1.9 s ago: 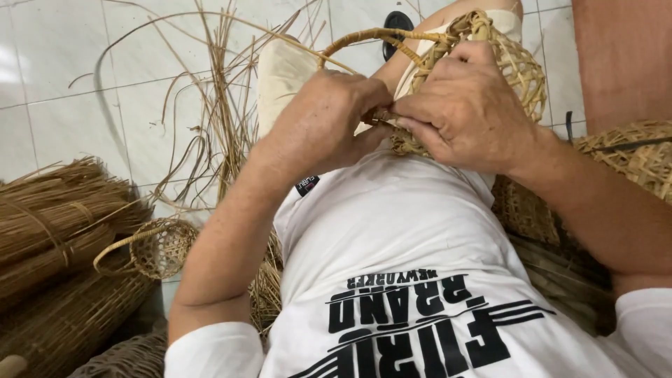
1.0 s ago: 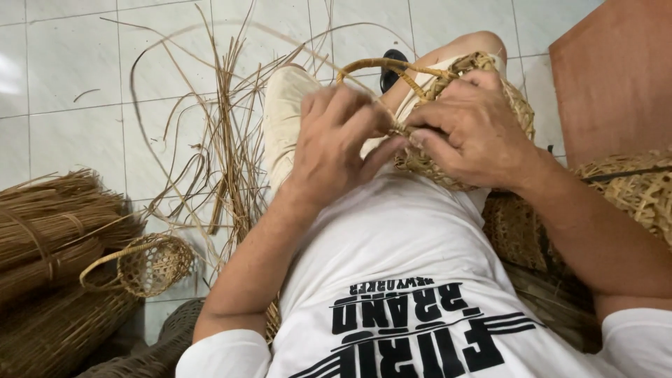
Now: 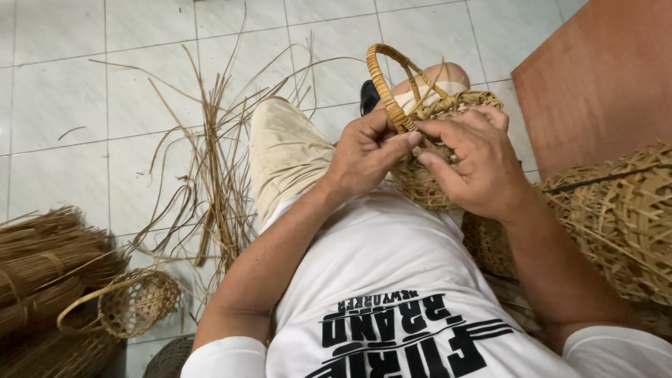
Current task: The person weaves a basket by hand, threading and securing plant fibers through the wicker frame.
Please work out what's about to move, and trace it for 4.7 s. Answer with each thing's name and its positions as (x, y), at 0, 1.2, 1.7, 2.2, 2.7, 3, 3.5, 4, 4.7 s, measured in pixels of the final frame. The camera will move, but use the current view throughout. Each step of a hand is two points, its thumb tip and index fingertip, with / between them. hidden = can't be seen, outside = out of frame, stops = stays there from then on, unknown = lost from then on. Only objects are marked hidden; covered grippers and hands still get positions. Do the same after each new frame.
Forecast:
small woven basket with handle: (441, 147) (450, 159) (452, 161) (452, 159) (428, 150) (417, 146) (343, 133) (333, 129) (336, 79)
long thin rattan strip: (428, 92) (467, 69) (467, 65) (470, 56) (472, 54) (473, 75) (422, 46) (384, 65) (300, 148)
left hand: (417, 137)/(406, 145) (423, 147)/(421, 145) (437, 162)/(433, 155) (447, 170)/(439, 163) (396, 133)/(370, 140) (368, 130)/(346, 141) (309, 100)/(300, 103) (291, 111)/(283, 111) (297, 197)/(291, 179)
right hand: (423, 157)/(424, 131) (443, 145)/(445, 154) (444, 139)/(442, 145) (433, 142)/(418, 136) (396, 143)/(387, 126) (371, 130)/(375, 134) (316, 99)/(317, 102) (307, 107)/(293, 94) (308, 133)/(301, 125)

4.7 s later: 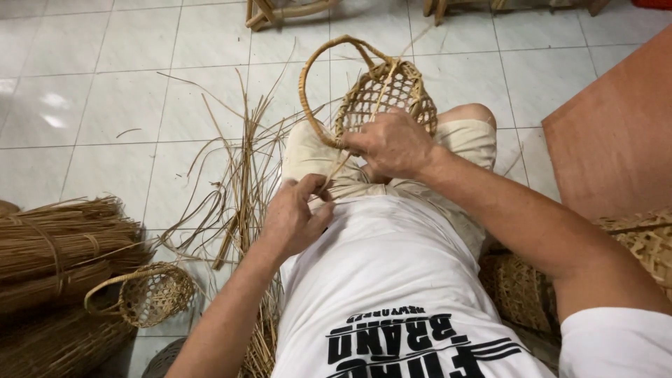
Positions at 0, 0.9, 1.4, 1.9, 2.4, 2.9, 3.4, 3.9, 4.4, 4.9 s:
small woven basket with handle: (383, 105) (521, 79) (462, 184) (455, 192) (460, 189) (459, 188) (470, 157) (458, 152) stops
long thin rattan strip: (341, 163) (378, 169) (406, 174) (414, 177) (386, 223) (375, 230) (373, 238) (408, 264) (437, 260) (414, 257)
right hand: (351, 150)/(346, 142) (514, 37)/(525, 59) (438, 159)/(420, 152) (420, 167)/(419, 168) (424, 176)/(426, 178) (415, 188)/(432, 177) (405, 191)/(404, 186) (413, 201)/(406, 192) (430, 182)/(421, 181) (413, 184)/(412, 187)

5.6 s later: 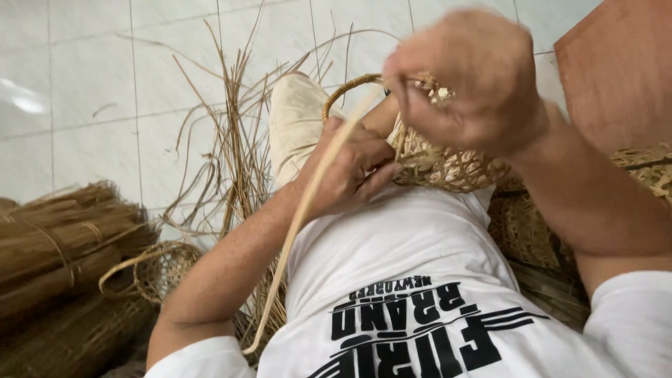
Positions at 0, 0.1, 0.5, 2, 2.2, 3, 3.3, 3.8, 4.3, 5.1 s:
small woven basket with handle: (446, 147) (456, 138) (439, 126) (263, 87) (136, 169) (358, 109) (387, 113) (381, 117) (386, 110) (392, 109)
long thin rattan strip: (315, 184) (315, 53) hidden hidden hidden (347, 84) (384, 72) (350, 84) outside (424, 11)
left hand: (400, 170)/(383, 173) (401, 176)/(382, 178) (336, 185)/(331, 191) (190, 80)/(189, 81) (105, 162)/(98, 183) (323, 109)/(313, 111) (348, 114)/(333, 121) (345, 110)/(328, 119) (347, 132)/(335, 128) (342, 122)/(336, 117)
right hand: (406, 69)/(394, 77) outside/(409, 5) unknown

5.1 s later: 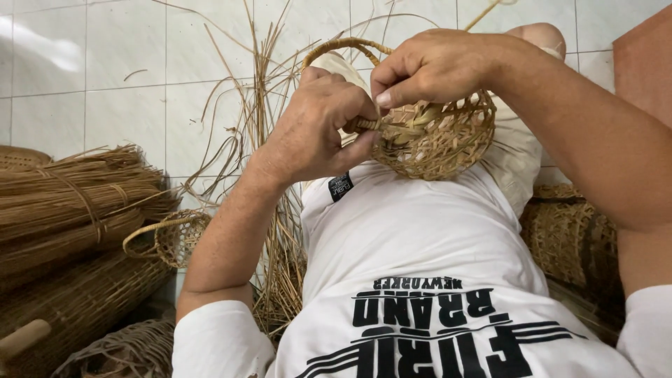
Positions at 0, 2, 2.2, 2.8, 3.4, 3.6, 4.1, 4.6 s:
small woven basket with handle: (428, 126) (311, 101) (364, 121) (385, 126) (428, 124) (430, 129) (441, 128) (436, 128)
long thin rattan strip: (478, 19) hidden outside (478, 106) outside outside outside (500, 50)
left hand: (373, 133)/(367, 128) (227, 120)/(220, 126) (297, 119)/(279, 131) (332, 121)/(316, 126) (394, 114)/(375, 111) (400, 113)/(387, 105) (414, 118)/(400, 107) (398, 112)/(385, 110)
right hand: (381, 106)/(397, 115) outside outside/(637, 120) (548, 193)/(537, 163) (502, 31)/(505, 30) (427, 66)/(420, 47) (396, 77)/(403, 112) (381, 163)/(413, 127)

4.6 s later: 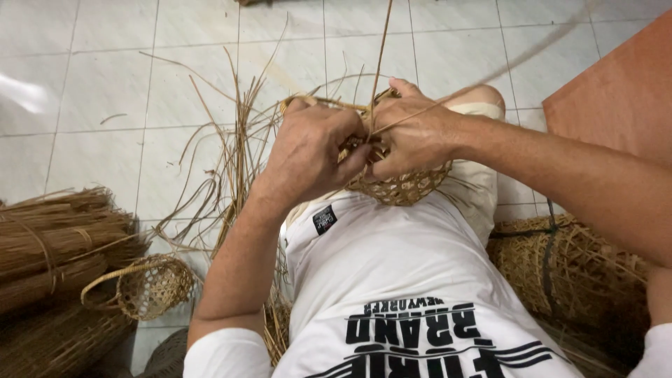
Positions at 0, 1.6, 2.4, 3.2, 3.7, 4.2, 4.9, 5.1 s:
small woven basket with handle: (399, 158) (178, 130) (372, 81) (362, 75) (361, 92) (341, 98) (371, 135) (377, 144)
long thin rattan strip: (441, 100) (341, 149) (440, 191) (391, 167) (386, 155) (385, 165) (377, 181) (352, 130)
left hand: (368, 145)/(357, 143) (145, 151)/(140, 153) (328, 140)/(315, 138) (339, 144)/(329, 153) (339, 145)/(331, 153) (326, 138)/(314, 147) (357, 163)/(342, 169) (357, 170)/(339, 174)
right hand: (356, 187)/(380, 158) (486, 182)/(440, 160) (363, 165)/(366, 142) (408, 207)/(412, 210) (388, 165)/(397, 162) (407, 190)/(408, 167) (366, 123)/(354, 89) (353, 111)/(339, 106)

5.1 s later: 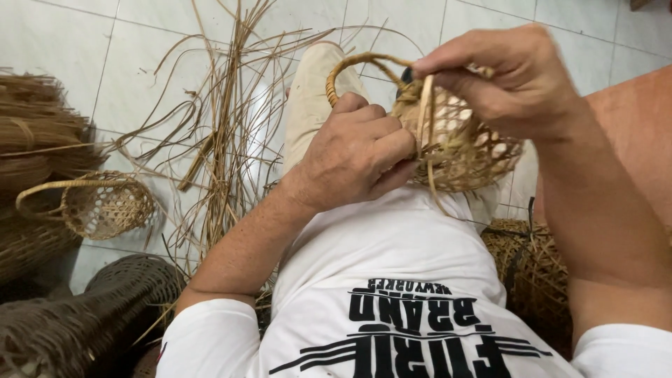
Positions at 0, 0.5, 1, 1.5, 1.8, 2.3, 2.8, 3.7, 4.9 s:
small woven basket with handle: (457, 131) (492, 128) (485, 151) (496, 172) (496, 174) (486, 158) (450, 89) (447, 100) (442, 102)
long thin rattan strip: (425, 105) (421, 125) (465, 147) (453, 146) (481, 150) (427, 116) (381, 46) (401, 141) (386, 153)
left hand: (422, 156)/(396, 154) (421, 150)/(401, 149) (416, 163)/(401, 159) (427, 170)/(402, 165) (427, 171)/(409, 166) (427, 163)/(439, 132) (393, 118)/(381, 118) (399, 124)/(382, 122) (375, 117)/(370, 121)
right hand: (433, 81)/(420, 70) (445, 90)/(432, 93) (503, 112)/(482, 114) (471, 124)/(462, 146) (499, 91)/(485, 150) (431, 45)/(392, 87) (414, 157)/(421, 153) (398, 160)/(398, 136) (404, 167)/(379, 143)

